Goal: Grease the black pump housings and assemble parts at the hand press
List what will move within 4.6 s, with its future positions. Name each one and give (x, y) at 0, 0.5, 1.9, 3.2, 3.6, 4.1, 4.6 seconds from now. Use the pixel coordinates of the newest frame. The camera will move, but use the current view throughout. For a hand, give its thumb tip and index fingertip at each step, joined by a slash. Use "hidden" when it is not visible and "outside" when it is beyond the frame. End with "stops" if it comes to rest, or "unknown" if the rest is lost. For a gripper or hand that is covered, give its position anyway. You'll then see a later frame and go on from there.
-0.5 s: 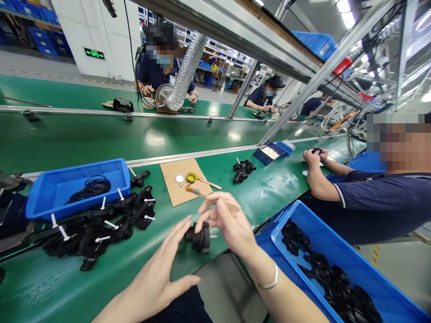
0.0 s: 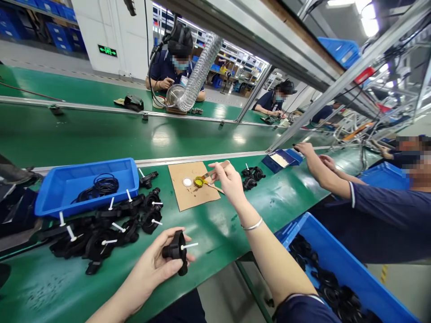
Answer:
wooden-handled grease brush: (212, 173) (205, 175) (221, 173) (221, 181) (208, 205) (191, 223) (188, 224)
black pump housing with white shaft: (176, 251) (173, 251) (175, 253) (175, 253) (167, 252) (163, 260) (163, 260)
left hand: (181, 256)/(184, 230) (175, 244)/(182, 231) (177, 244)/(183, 233) (172, 240)/(182, 232) (160, 241)/(174, 235) (153, 245)/(170, 246) (156, 244)/(173, 244)
right hand: (217, 164)/(209, 168) (202, 167)/(201, 176) (224, 166)/(225, 169) (226, 177)/(229, 176) (219, 199)/(220, 198) (197, 221)/(199, 216) (192, 223)/(192, 219)

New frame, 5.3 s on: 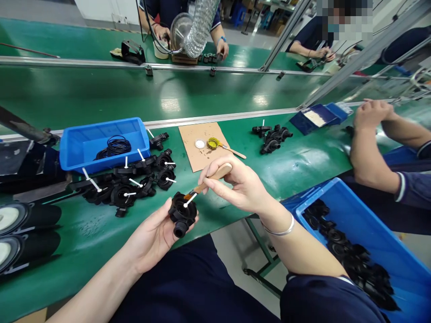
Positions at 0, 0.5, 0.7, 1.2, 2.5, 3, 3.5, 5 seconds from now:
wooden-handled grease brush: (209, 181) (215, 187) (214, 183) (216, 187) (214, 197) (214, 209) (231, 166) (204, 159)
black pump housing with white shaft: (182, 213) (183, 213) (184, 214) (181, 211) (174, 218) hidden hidden (142, 222)
left hand: (175, 200)/(187, 199) (178, 204)/(185, 195) (180, 210)/(183, 194) (182, 222)/(177, 193) (171, 223)/(173, 230) unknown
right hand: (208, 184)/(210, 179) (209, 188)/(214, 184) (209, 185)/(216, 181) (211, 190)/(219, 186) (216, 197)/(226, 195) (215, 200)/(221, 197) (229, 169)/(228, 167) (161, 239)/(152, 257)

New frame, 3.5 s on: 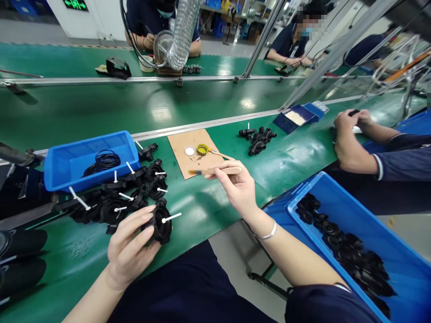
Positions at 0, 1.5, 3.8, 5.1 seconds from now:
wooden-handled grease brush: (215, 171) (197, 164) stops
black pump housing with white shaft: hidden (131, 237) (114, 133) (146, 159)
right hand: (216, 174)/(215, 172) (154, 252)/(141, 271) (111, 122)/(119, 124) (150, 150)/(148, 148)

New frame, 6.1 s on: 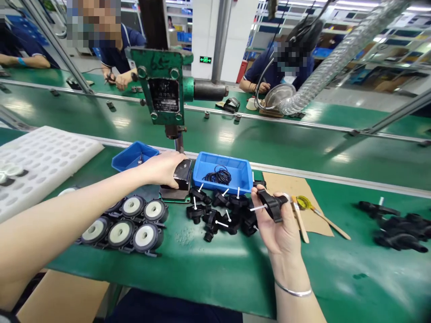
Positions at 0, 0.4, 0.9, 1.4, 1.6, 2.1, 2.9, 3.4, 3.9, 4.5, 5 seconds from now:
black pump housing with white shaft: (272, 205) (268, 203) (268, 205) (265, 205) (260, 205) (220, 234) (195, 237) (174, 256) (172, 267) (173, 263) (171, 267)
black motor body with white rotor: (146, 238) (146, 238) (146, 238) (146, 238) (146, 238) (144, 240) (173, 272) (172, 270) (163, 273) (161, 271) (157, 276)
black metal fixture block: (178, 174) (177, 175) (178, 175) (175, 174) (173, 174) (170, 178) stops
left hand: (178, 185)/(187, 162) (178, 185)/(186, 162) (180, 189)/(185, 162) (180, 190)/(184, 162) (179, 189)/(184, 155) (143, 255)/(164, 241) (177, 292)/(178, 241) (179, 292)/(176, 239) (177, 291)/(176, 243) (175, 289)/(176, 243) (173, 287)/(177, 255)
right hand: (285, 201)/(276, 196) (281, 199)/(271, 195) (281, 200)/(271, 196) (277, 199)/(267, 195) (273, 204)/(264, 197) (232, 225)/(218, 223) (201, 228)/(194, 225) (175, 258)/(174, 246) (169, 282)/(165, 263) (172, 273)/(176, 261) (171, 273)/(176, 261)

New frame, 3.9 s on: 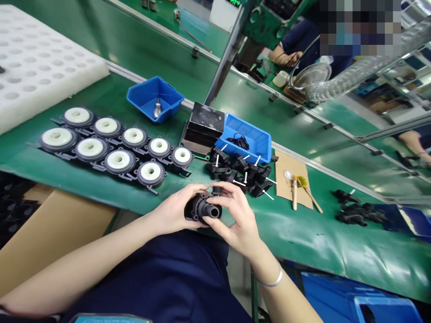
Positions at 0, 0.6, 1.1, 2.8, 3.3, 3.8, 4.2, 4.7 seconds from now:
black pump housing with white shaft: (206, 207) (206, 205) (205, 207) (230, 89) (227, 91) stops
black motor body with white rotor: (195, 211) (194, 209) (192, 212) (222, 100) (219, 102) stops
left hand: (205, 226)/(207, 190) (205, 224)/(208, 190) (204, 222)/(212, 198) (233, 110)/(226, 88) (228, 112)/(223, 87) stops

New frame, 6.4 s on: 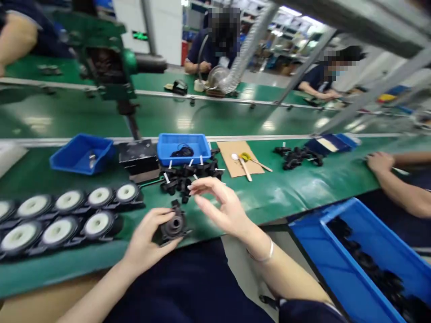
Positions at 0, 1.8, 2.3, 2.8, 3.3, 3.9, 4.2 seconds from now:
black pump housing with white shaft: (174, 223) (334, 167) stops
black pump housing with white shaft: (214, 179) (214, 179) (215, 181) (206, 187) (194, 195) (163, 205) (165, 207)
black motor body with white rotor: (167, 232) (332, 172) (328, 170) stops
black motor body with white rotor: (127, 194) (127, 194) (127, 194) (150, 212) (160, 220) stops
right hand: (195, 200)/(190, 184) (314, 155)/(321, 151) (211, 183)/(214, 179) (226, 182)/(223, 185) (190, 184)/(185, 188) (156, 202)/(160, 196) (156, 208)/(159, 200)

